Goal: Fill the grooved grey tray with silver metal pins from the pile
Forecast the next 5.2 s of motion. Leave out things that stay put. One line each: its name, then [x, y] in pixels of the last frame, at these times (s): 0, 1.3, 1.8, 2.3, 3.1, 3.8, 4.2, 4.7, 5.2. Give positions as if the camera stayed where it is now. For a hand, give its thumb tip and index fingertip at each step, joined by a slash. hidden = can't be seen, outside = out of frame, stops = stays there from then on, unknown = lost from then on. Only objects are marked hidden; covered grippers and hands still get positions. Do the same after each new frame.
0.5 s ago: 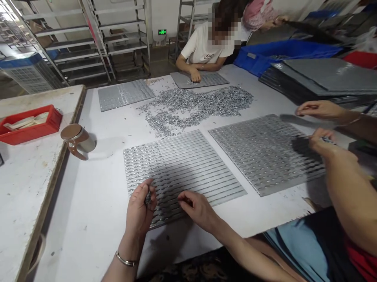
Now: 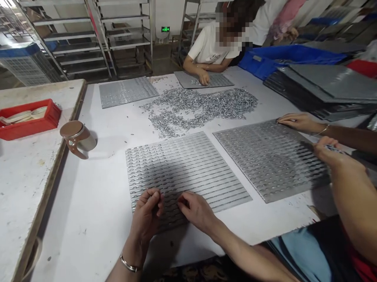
handful of silver metal pins: [156, 207] [160, 207] hidden hidden [154, 206] [175, 221] [161, 210] [162, 212] [167, 212]
left hand: [160, 194]/[159, 193] [160, 191]/[167, 193] unknown
right hand: [182, 203]/[179, 204] [185, 205]/[186, 210] [180, 216]/[173, 219] [182, 211]/[180, 215] [185, 213]/[184, 217] [182, 222]/[180, 227] [190, 210]/[190, 216] [186, 215]/[187, 222] [187, 205]/[181, 201]

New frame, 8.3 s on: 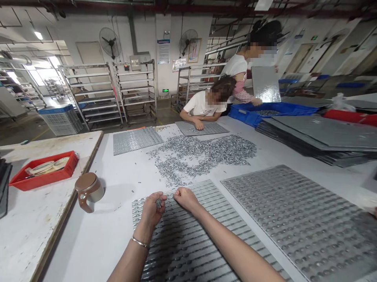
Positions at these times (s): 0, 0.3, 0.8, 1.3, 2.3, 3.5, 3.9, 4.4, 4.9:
handful of silver metal pins: [158, 204] [168, 208] [176, 217] [177, 216] [157, 203] [160, 206] [172, 214] [172, 216] [159, 203]
left hand: [162, 194]/[162, 193] [170, 193]/[174, 202] [183, 205]/[181, 212] [185, 207]/[180, 212] [163, 191]/[161, 193] [166, 194]/[165, 197] [173, 194]/[178, 209] [179, 203]/[175, 210] [164, 194]/[163, 193]
right hand: [177, 195]/[176, 198] [175, 196]/[174, 199] [184, 205]/[182, 211] [181, 204]/[184, 213] [178, 198]/[177, 198] [181, 204]/[179, 204] [177, 210]/[172, 213] [180, 206]/[180, 210] [182, 202]/[181, 202]

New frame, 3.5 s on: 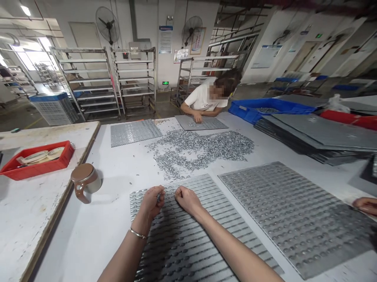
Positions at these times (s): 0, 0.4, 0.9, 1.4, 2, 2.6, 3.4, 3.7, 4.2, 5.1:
handful of silver metal pins: [158, 198] [170, 206] [170, 208] [157, 195] [161, 199] [162, 202] [172, 210] [174, 210] [173, 209] [160, 197]
left hand: [164, 186]/[163, 189] [172, 187]/[176, 201] [177, 196]/[173, 202] [163, 186]/[161, 185] [168, 188]/[166, 188] [170, 188]/[166, 195] [174, 187]/[178, 199] [175, 188]/[180, 200] [176, 188]/[181, 202] [164, 188]/[165, 185]
right hand: [178, 196]/[176, 196] [175, 203]/[170, 205] [178, 198]/[178, 202] [180, 194]/[178, 195] [177, 196]/[177, 194] [179, 197]/[181, 204] [176, 204]/[172, 209] [178, 206]/[177, 211] [179, 199]/[180, 206] [180, 205]/[179, 209]

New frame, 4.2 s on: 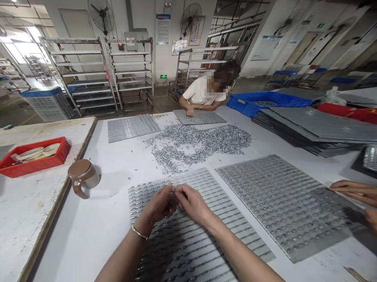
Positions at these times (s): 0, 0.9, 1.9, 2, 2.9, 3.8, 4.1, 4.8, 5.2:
handful of silver metal pins: [170, 202] [158, 191] [171, 204] [166, 196] [167, 200] [164, 193] [166, 196] [173, 202] [161, 193]
left hand: [173, 182]/[178, 195] [161, 182]/[162, 180] [180, 190]/[177, 194] [171, 185]/[170, 186] [176, 188]/[173, 192] [165, 185]/[166, 183] [170, 182]/[169, 188] [179, 192]/[177, 194] [166, 185]/[165, 183]
right hand: [176, 192]/[178, 200] [178, 198]/[177, 203] [184, 189]/[184, 193] [187, 187]/[187, 191] [184, 192]/[183, 195] [182, 206]/[182, 212] [181, 206]/[181, 206] [188, 192]/[187, 196] [183, 213]/[183, 214]

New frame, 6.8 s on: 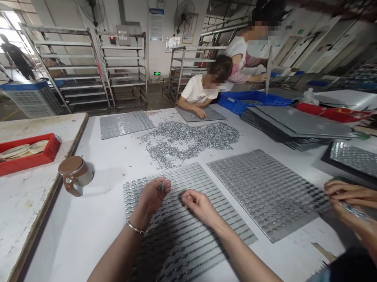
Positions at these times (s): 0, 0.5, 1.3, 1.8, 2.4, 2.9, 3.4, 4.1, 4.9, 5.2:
handful of silver metal pins: [161, 188] [162, 189] [173, 202] [173, 201] [163, 190] [164, 189] [164, 192] [177, 206] [162, 191] [163, 191]
left hand: [163, 181]/[163, 179] [164, 174]/[164, 181] [183, 191]/[181, 200] [183, 192]/[179, 196] [169, 181]/[166, 183] [168, 181]/[166, 183] [169, 181]/[167, 184] [182, 186]/[186, 199] [168, 181]/[167, 183] [169, 182]/[168, 184]
right hand: [182, 198]/[183, 202] [180, 209]/[178, 213] [186, 196]/[183, 194] [185, 197]/[185, 202] [183, 213]/[182, 216] [179, 206]/[181, 211] [181, 211]/[184, 216] [182, 205]/[179, 211] [182, 219]/[182, 223] [184, 218]/[179, 223]

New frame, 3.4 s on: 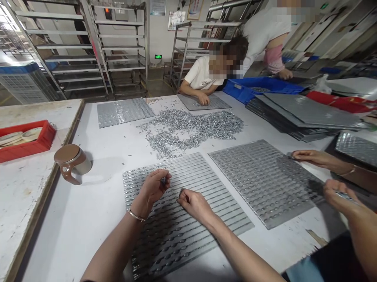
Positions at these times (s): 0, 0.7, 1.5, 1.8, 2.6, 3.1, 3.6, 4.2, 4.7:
grooved grey tray: [177, 199] [177, 199] [177, 199] [177, 199] [178, 204] [181, 206] [172, 213] [178, 214] [178, 214]
handful of silver metal pins: [164, 181] [176, 196] [162, 181] [163, 180] hidden hidden hidden hidden hidden
left hand: [169, 171]/[166, 173] [182, 175]/[186, 188] [168, 170]/[167, 173] [169, 171]/[167, 173] [119, 217]/[120, 215] [127, 244]/[126, 244] [104, 247]/[104, 246] [178, 245]/[190, 249] [182, 236]/[182, 250]
right hand: [180, 199]/[183, 203] [182, 195]/[178, 200] [181, 206]/[181, 210] [183, 206]/[178, 210] [222, 188]/[218, 182] [220, 186]/[217, 183] [220, 200]/[218, 194] [182, 260]/[179, 270] [189, 235]/[187, 237]

